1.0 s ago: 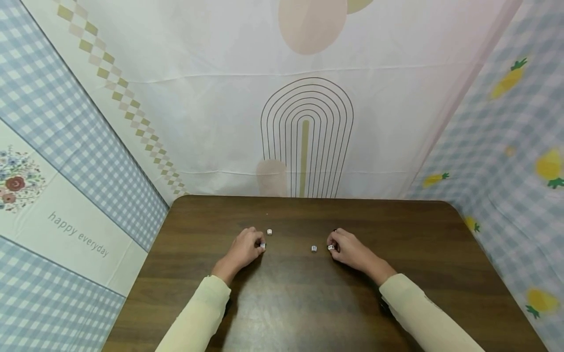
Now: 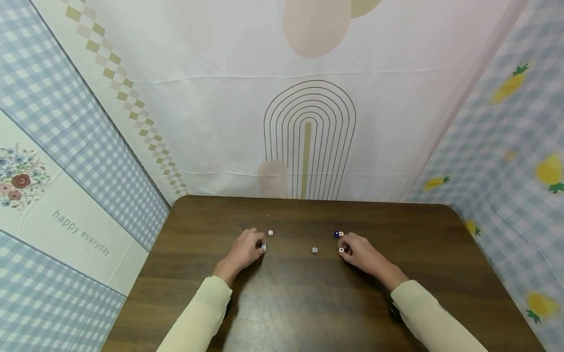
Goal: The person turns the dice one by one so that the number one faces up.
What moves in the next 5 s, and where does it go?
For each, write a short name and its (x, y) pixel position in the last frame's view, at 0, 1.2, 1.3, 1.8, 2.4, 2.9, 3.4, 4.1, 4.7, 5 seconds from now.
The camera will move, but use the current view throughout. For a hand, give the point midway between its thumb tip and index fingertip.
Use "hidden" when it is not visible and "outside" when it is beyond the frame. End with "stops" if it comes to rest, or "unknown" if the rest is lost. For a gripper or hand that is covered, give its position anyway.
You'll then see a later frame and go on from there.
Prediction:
small white die: (341, 250) (348, 235) stops
right hand: (341, 250) (348, 237) (347, 236) (347, 236) (349, 233) (338, 236) (326, 243) (317, 253) stops

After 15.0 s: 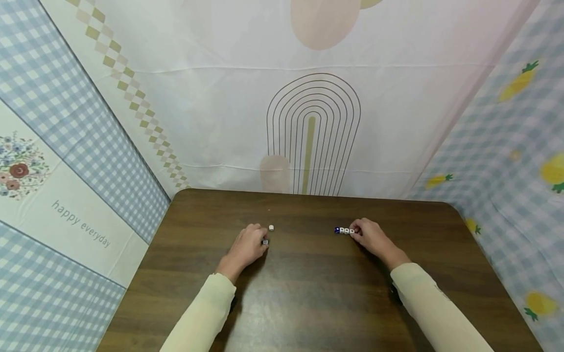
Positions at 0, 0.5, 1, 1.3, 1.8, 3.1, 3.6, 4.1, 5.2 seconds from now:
small white die: (265, 242) (265, 242) (267, 241) (265, 241) (265, 240) (266, 241) (265, 242) (266, 242) (304, 236)
left hand: (268, 243) (270, 244) (272, 242) (270, 242) (269, 241) (269, 241) (267, 243) (268, 243) (304, 236)

